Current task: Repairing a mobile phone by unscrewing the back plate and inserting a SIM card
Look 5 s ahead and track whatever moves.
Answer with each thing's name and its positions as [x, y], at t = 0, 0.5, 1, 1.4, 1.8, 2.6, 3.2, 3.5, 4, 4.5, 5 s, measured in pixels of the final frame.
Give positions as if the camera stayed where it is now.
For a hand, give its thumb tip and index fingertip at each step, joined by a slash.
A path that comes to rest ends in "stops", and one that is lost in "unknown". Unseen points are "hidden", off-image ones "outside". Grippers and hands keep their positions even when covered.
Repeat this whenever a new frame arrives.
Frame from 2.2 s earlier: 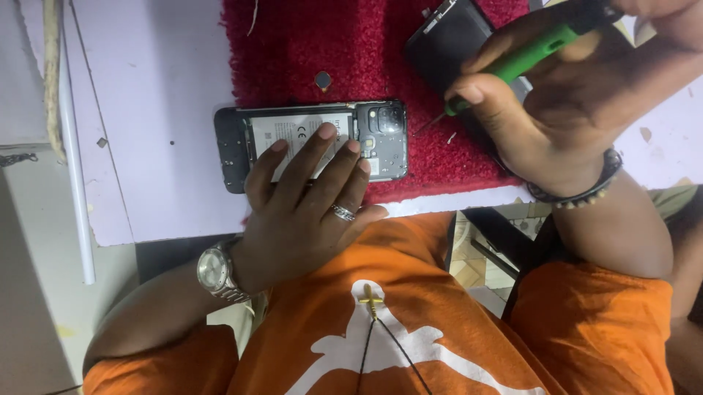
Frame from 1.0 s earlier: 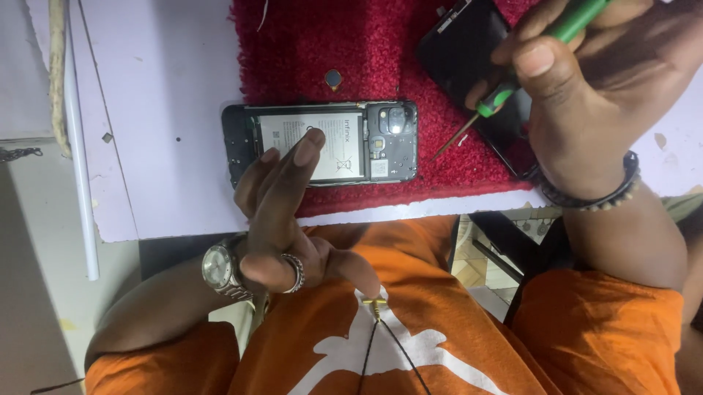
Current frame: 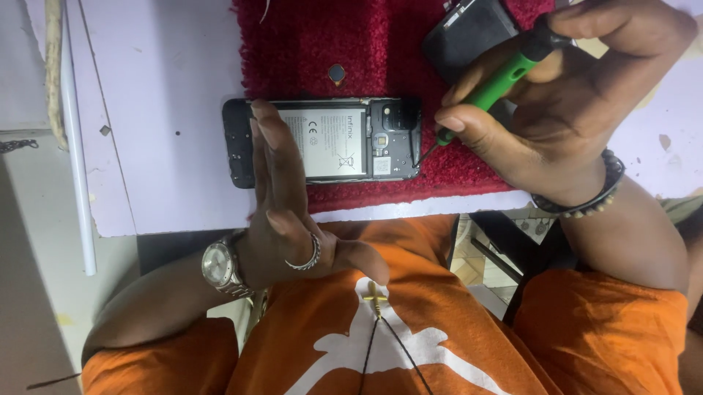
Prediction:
opened black smartphone: [322, 142] [320, 146] [322, 147] [325, 142] [323, 142] [327, 162] [332, 159] stops
green-handled screwdriver: [491, 91] [480, 167] [467, 183] [489, 157] [479, 172] [578, 278] [414, 258] [408, 257] [410, 255] [411, 256] [414, 251]
left hand: [375, 296]/[279, 218] [411, 250]/[339, 149] [417, 231]/[351, 133] [370, 234]/[344, 115] [369, 226]/[348, 119] [360, 239]/[292, 157] [337, 212]/[337, 207] [346, 215]/[341, 205] [336, 210]/[341, 202] [335, 208]/[347, 201] [334, 208]/[354, 197]
right hand: [439, 108]/[571, 26] [460, 195]/[471, 138] [436, 224]/[449, 174] [445, 199]/[501, 113] [444, 200]/[438, 164] [543, 262]/[530, 251] [396, 256]/[394, 242] [391, 252]/[388, 242] [394, 254]/[391, 243] [393, 255]/[390, 239] [396, 248]/[394, 230]

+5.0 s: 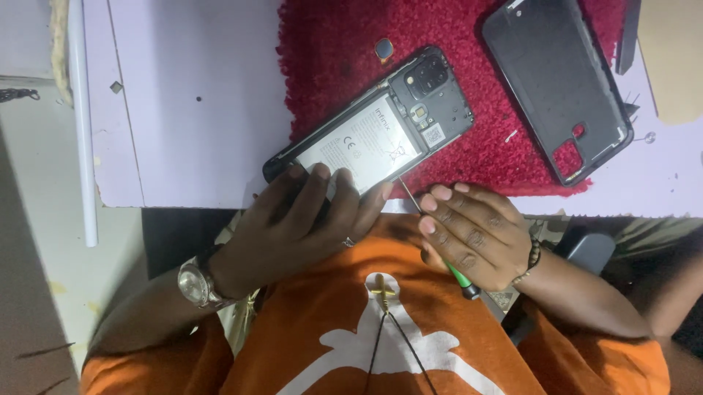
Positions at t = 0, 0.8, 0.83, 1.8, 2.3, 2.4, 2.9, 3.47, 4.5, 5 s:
opened black smartphone: [368, 136] [365, 135] [364, 137] [366, 138] [367, 139] [367, 137] [369, 138] [357, 145] [336, 151] [318, 146]
green-handled screwdriver: [442, 245] [483, 235] [480, 237] [449, 240] [451, 239] [456, 237] [567, 193] [475, 179] [468, 239] [435, 82]
left hand: [359, 192]/[385, 182] [374, 192]/[382, 185] [373, 192]/[382, 185] [400, 219]/[396, 169] [401, 210]/[404, 171] [402, 206]/[405, 172] [416, 203]/[403, 160] [381, 193]/[393, 189] [358, 195]/[366, 199] [343, 191]/[348, 205]
right hand: [421, 240]/[423, 221] [460, 224]/[473, 207] [455, 224]/[468, 208] [426, 217]/[436, 216] [432, 219]/[440, 215] [440, 217]/[445, 216] [498, 183]/[527, 159] [432, 161]/[453, 152] [421, 223]/[444, 204] [402, 110]/[408, 101]

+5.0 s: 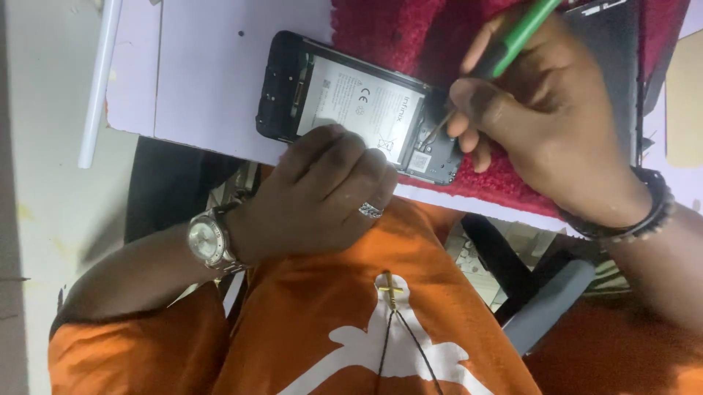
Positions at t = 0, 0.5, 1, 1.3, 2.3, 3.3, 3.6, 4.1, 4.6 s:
opened black smartphone: [362, 108] [361, 108] [360, 109] [360, 109] [365, 107] [406, 124] stops
green-handled screwdriver: [500, 63] [481, 75] [477, 68] [477, 65] [580, 91] [482, 229] [471, 229] stops
left hand: [378, 159]/[378, 176] [384, 164]/[376, 171] [383, 166]/[378, 170] [387, 165]/[378, 169] [361, 201]/[354, 126] [375, 199]/[381, 174] [377, 213]/[380, 174] stops
right hand: [457, 87]/[467, 78] [423, 116]/[436, 120] [422, 111]/[427, 122] [423, 109]/[429, 118] [508, 136]/[487, 146] [455, 202]/[475, 212] [448, 206]/[468, 209] [451, 204]/[471, 212] [456, 203]/[470, 207]

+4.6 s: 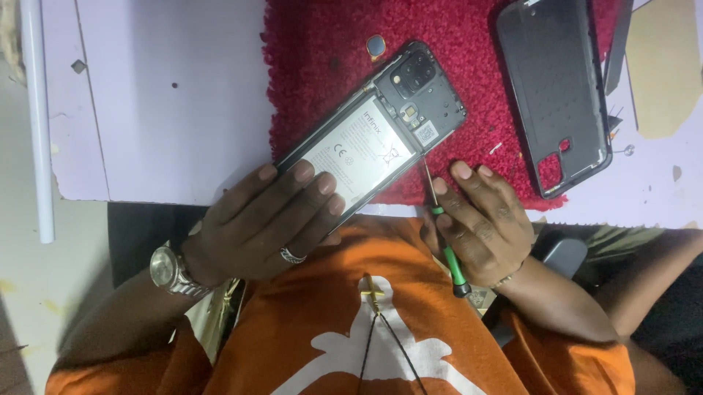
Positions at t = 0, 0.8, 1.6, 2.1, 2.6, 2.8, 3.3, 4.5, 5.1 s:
green-handled screwdriver: [444, 232] [440, 232] [427, 246] [422, 244] [420, 252] [423, 250] [432, 245] [403, 276] [462, 247]
left hand: [343, 240]/[339, 201] [340, 240]/[337, 201] [345, 232]/[340, 203] [375, 217]/[360, 198] [370, 212]/[361, 196] [377, 220]/[362, 198] [370, 216]/[360, 199] [325, 211]/[322, 215] [328, 211]/[321, 225]
right hand: [426, 212]/[439, 214] [424, 213]/[433, 211] [410, 227]/[411, 210] [404, 230]/[420, 241] [396, 238]/[417, 248] [394, 234]/[418, 242] [403, 229]/[420, 214] [380, 264]/[389, 273] [446, 229]/[452, 232]

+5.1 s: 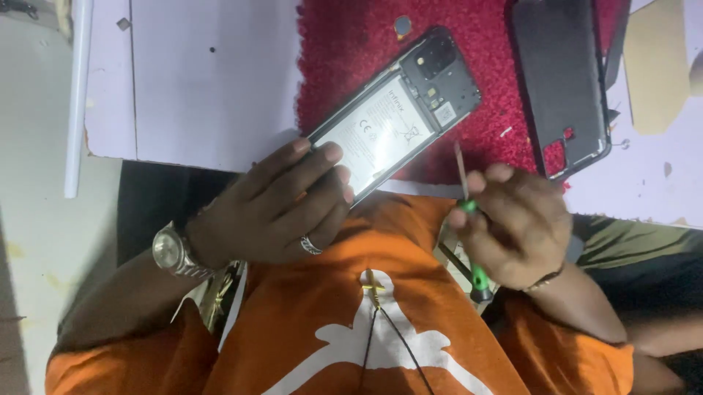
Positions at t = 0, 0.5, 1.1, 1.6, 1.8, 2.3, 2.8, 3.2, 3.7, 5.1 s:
opened black smartphone: [382, 123] [384, 171] [425, 203] [379, 167] [373, 150] stops
green-handled screwdriver: [471, 228] [451, 135] outside stops
small fingerprint sensor: [402, 25] [402, 25] [402, 25] [402, 25] [403, 26] [404, 28] [405, 30] [399, 100] [401, 94] [398, 103]
left hand: [349, 181]/[344, 192] [364, 245]/[368, 241] [434, 295]/[442, 285] [398, 234]/[406, 239] [377, 229]/[385, 227] [355, 230]/[367, 210] [352, 213]/[368, 205] [381, 195]/[373, 153] [369, 143]/[363, 141] [353, 134]/[365, 119]

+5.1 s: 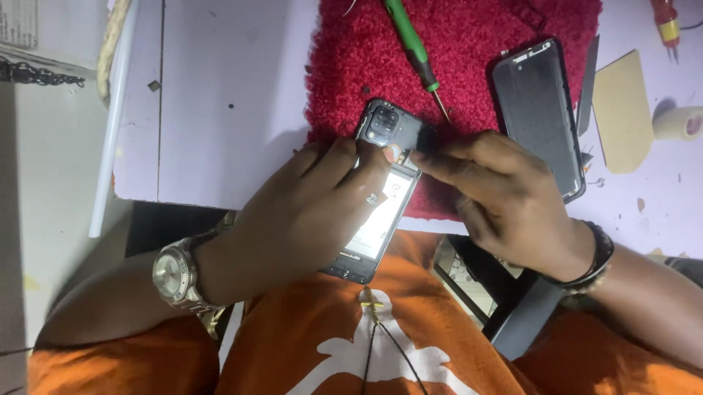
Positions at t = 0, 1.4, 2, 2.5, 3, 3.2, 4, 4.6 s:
opened black smartphone: [378, 191] [378, 192] [435, 209] [423, 271] [376, 239] [362, 232] [336, 206] [319, 217]
black phone back cover: [538, 115] [538, 115] [538, 115] [538, 115] [559, 149] [580, 132] [557, 125] [409, 246]
left hand: [363, 180]/[373, 165] [343, 254]/[310, 271] [396, 292]/[389, 300] [428, 328]/[448, 211] [360, 299]/[407, 188] [340, 294]/[392, 182] [333, 241]/[351, 149] [294, 252]/[351, 162]
right hand: [459, 176]/[418, 159] [434, 219]/[420, 173] [431, 320]/[435, 218] outside/[482, 257] [548, 149]/[596, 119] [567, 127]/[606, 116] [525, 142]/[551, 89] [435, 213]/[424, 198]

